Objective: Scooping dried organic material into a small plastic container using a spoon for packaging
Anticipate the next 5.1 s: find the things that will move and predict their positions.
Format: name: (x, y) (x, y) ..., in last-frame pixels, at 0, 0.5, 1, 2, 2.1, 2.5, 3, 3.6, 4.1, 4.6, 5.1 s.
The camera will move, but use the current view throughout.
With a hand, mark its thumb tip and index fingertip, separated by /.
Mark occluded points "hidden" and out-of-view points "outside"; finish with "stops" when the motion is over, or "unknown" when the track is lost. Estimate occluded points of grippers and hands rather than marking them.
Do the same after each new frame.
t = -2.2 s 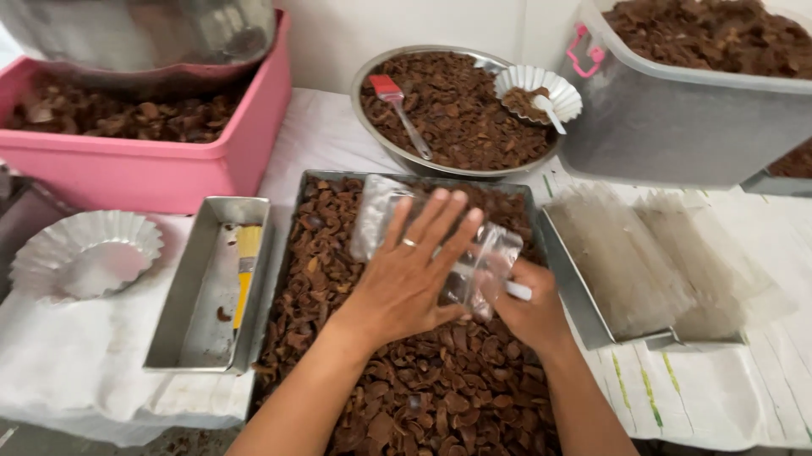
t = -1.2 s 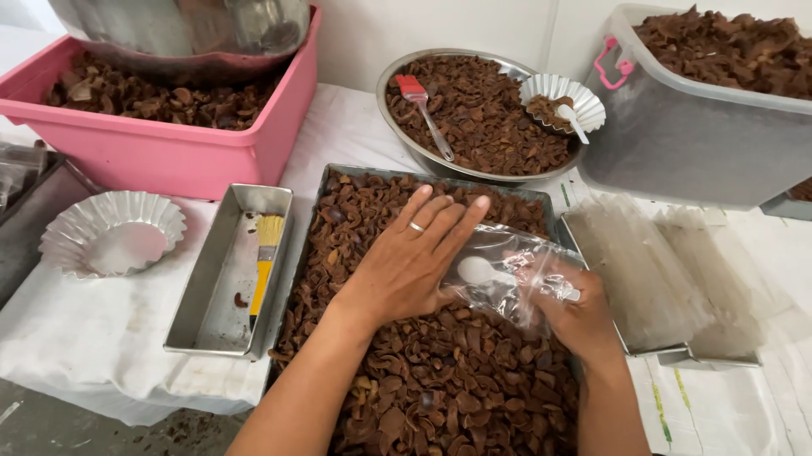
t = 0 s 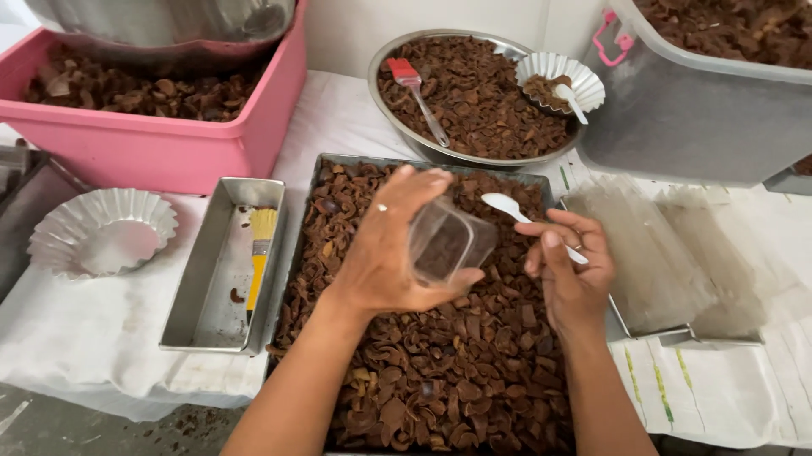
clear plastic zip pouch: (447, 243) (425, 216) (412, 204) (417, 207) (419, 206) (430, 209) (394, 190) (390, 192) (390, 192) (421, 206) (434, 212)
white plastic spoon: (530, 224) (526, 231) (507, 258) (504, 239) (520, 226) (540, 153) (533, 250) (452, 270) (456, 261) (537, 208) (554, 149)
left hand: (483, 290)/(445, 187) (455, 253)/(417, 169) (441, 231)/(396, 158) (452, 249)/(409, 162) (453, 246)/(412, 161) (468, 256)/(420, 164) (436, 225)/(382, 141) (431, 224)/(377, 144) (431, 224)/(380, 143) (458, 256)/(411, 153) (474, 264)/(424, 159)
right hand: (550, 234)/(556, 213) (570, 215)/(540, 206) (537, 223)/(519, 244) (567, 213)/(536, 227) (590, 195)/(558, 210) (612, 92)/(573, 132) (582, 189)/(556, 222) (490, 235)/(471, 255) (498, 231)/(477, 247) (600, 161)/(565, 190) (647, 71)/(599, 119)

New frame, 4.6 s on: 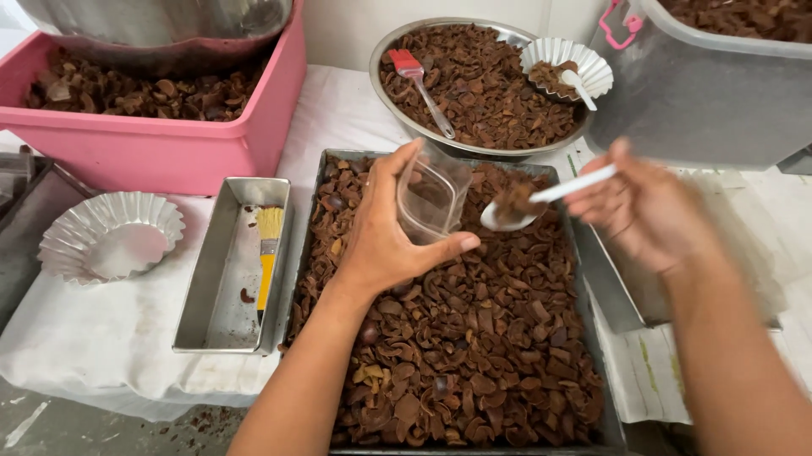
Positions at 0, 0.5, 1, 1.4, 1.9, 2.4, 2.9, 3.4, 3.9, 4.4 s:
clear plastic zip pouch: (431, 196) (445, 202) (417, 186) (414, 186) (415, 188) (437, 196) (445, 203) (439, 197) (409, 183) (417, 191)
white plastic spoon: (548, 195) (570, 132) (519, 237) (479, 245) (489, 238) (556, 136) (519, 158) (487, 203) (545, 217) (482, 241)
left hand: (471, 247)/(419, 143) (487, 254)/(433, 149) (460, 219)/(397, 137) (457, 217)/(397, 135) (460, 219)/(399, 137) (479, 242)/(422, 144) (488, 260)/(422, 138) (482, 255)/(424, 147) (451, 210)/(396, 137) (458, 219)/(402, 141)
right hand: (612, 144)/(577, 175) (671, 46)/(617, 99) (547, 196)/(531, 223) (519, 213)/(498, 233) (535, 205)/(512, 224) (637, 70)/(592, 111) (560, 113)/(539, 144) (530, 191)/(513, 185) (586, 178)/(565, 202) (524, 212)/(502, 231)

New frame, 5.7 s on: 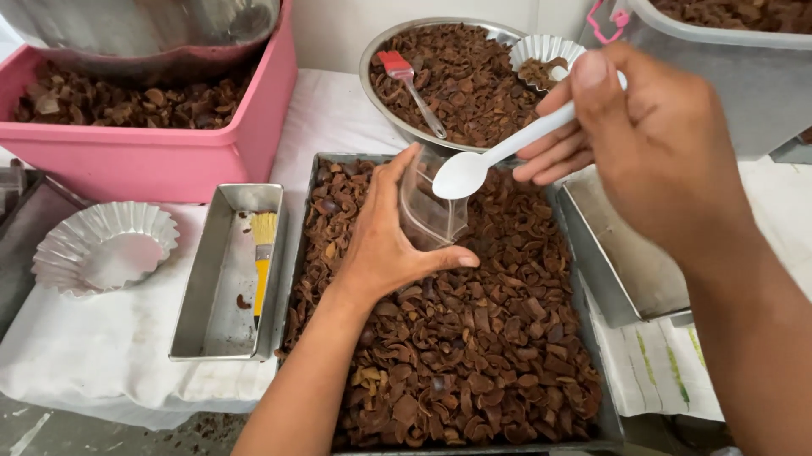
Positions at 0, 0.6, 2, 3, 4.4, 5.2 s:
clear plastic zip pouch: (431, 203) (428, 200) (415, 198) (422, 200) (415, 204) (349, 177)
white plastic spoon: (520, 141) (545, 174) (487, 222) (577, 152) (529, 190) (532, 219)
left hand: (471, 263)/(417, 146) (462, 240)/(415, 149) (454, 233)/(402, 145) (456, 236)/(410, 154) (454, 242)/(402, 152) (401, 203)/(329, 130)
right hand: (582, 63)/(550, 112) (616, 147)/(581, 164) (534, 192)/(509, 211) (690, 86)/(622, 127) (593, 135)/(553, 170) (564, 208)/(559, 211)

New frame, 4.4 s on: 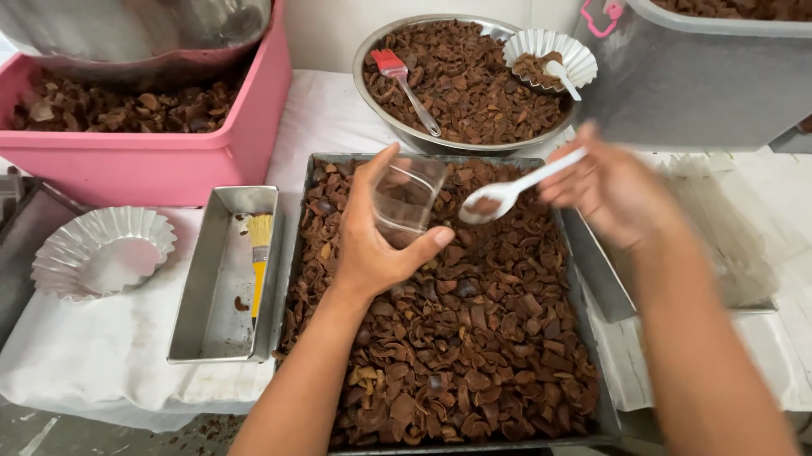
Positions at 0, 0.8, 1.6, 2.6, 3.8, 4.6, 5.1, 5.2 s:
clear plastic zip pouch: (406, 200) (337, 174) (302, 172) (327, 177) (427, 207) (425, 207) (434, 211) (435, 211)
white plastic spoon: (523, 184) (526, 213) (392, 311) (468, 255) (516, 224) (498, 219) (529, 153) (532, 157)
left hand: (446, 237)/(392, 148) (390, 199)/(316, 127) (353, 182)/(261, 128) (379, 192)/(293, 131) (457, 246)/(422, 165) (457, 251)/(419, 161) (469, 259)/(428, 162) (470, 256)/(429, 161)
right hand: (585, 127)/(546, 163) (557, 201)/(553, 204) (417, 317)/(414, 322) (489, 263)/(480, 263) (539, 200)/(523, 219) (538, 195)/(523, 208) (568, 106)/(541, 144) (568, 122)/(540, 153)

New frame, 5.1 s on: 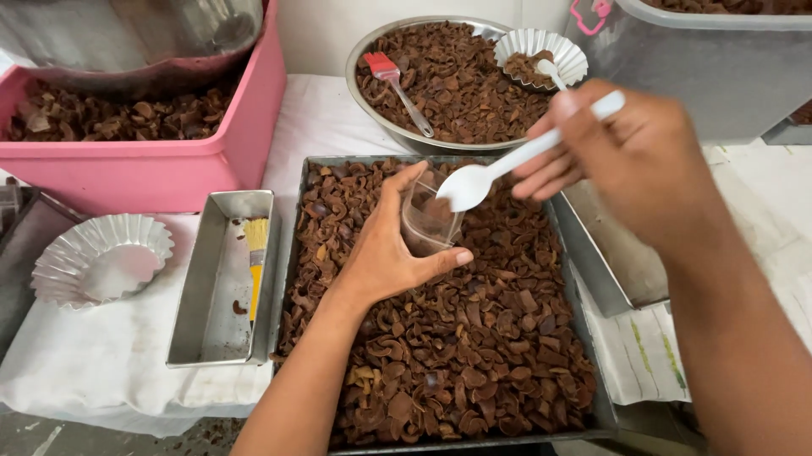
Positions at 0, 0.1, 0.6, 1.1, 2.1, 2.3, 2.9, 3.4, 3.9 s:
clear plastic zip pouch: (430, 213) (431, 213) (419, 205) (419, 203) (429, 207) (436, 210) (430, 217) (406, 199) (403, 197)
white plastic spoon: (523, 153) (525, 158) (523, 209) (480, 237) (543, 170) (543, 140) (515, 159) (504, 214) (467, 224)
left hand: (466, 260)/(424, 164) (467, 257)/(424, 163) (456, 233)/(412, 162) (457, 234)/(410, 161) (466, 248)/(417, 155) (471, 253)/(422, 157) (463, 245)/(419, 163) (439, 224)/(389, 155) (438, 224)/(386, 155)
right hand: (559, 106)/(535, 144) (559, 123)/(533, 153) (538, 181)/(536, 203) (497, 202)/(485, 227) (598, 120)/(567, 150) (600, 78)/(564, 116) (562, 137)/(536, 151) (523, 192)/(510, 203) (498, 197)/(479, 212)

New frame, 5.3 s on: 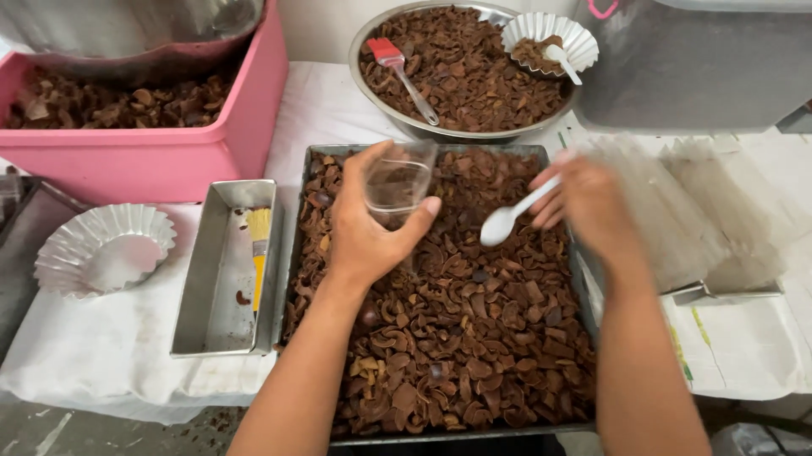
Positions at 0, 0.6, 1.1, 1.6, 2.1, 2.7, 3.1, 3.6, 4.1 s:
clear plastic zip pouch: (398, 185) (405, 187) (406, 190) (401, 189) (423, 200) (419, 195) (413, 200) (408, 191) (402, 192)
white plastic spoon: (524, 205) (480, 234) (472, 236) (475, 235) (542, 147) (560, 123) (507, 206) (470, 241) (468, 243)
left hand: (440, 208)/(391, 145) (440, 212)/(393, 146) (443, 212)/(394, 149) (440, 211)/(384, 143) (459, 231)/(413, 150) (455, 227)/(408, 150) (457, 233)/(396, 153) (450, 221)/(396, 148) (442, 219)/(386, 147)
right hand: (572, 152)/(538, 185) (501, 192)/(479, 223) (500, 193)/(476, 220) (510, 188)/(483, 213) (614, 81)/(564, 123) (706, 68)/(611, 97) (547, 171)/(519, 193) (495, 200)/(470, 230) (496, 200)/(471, 229)

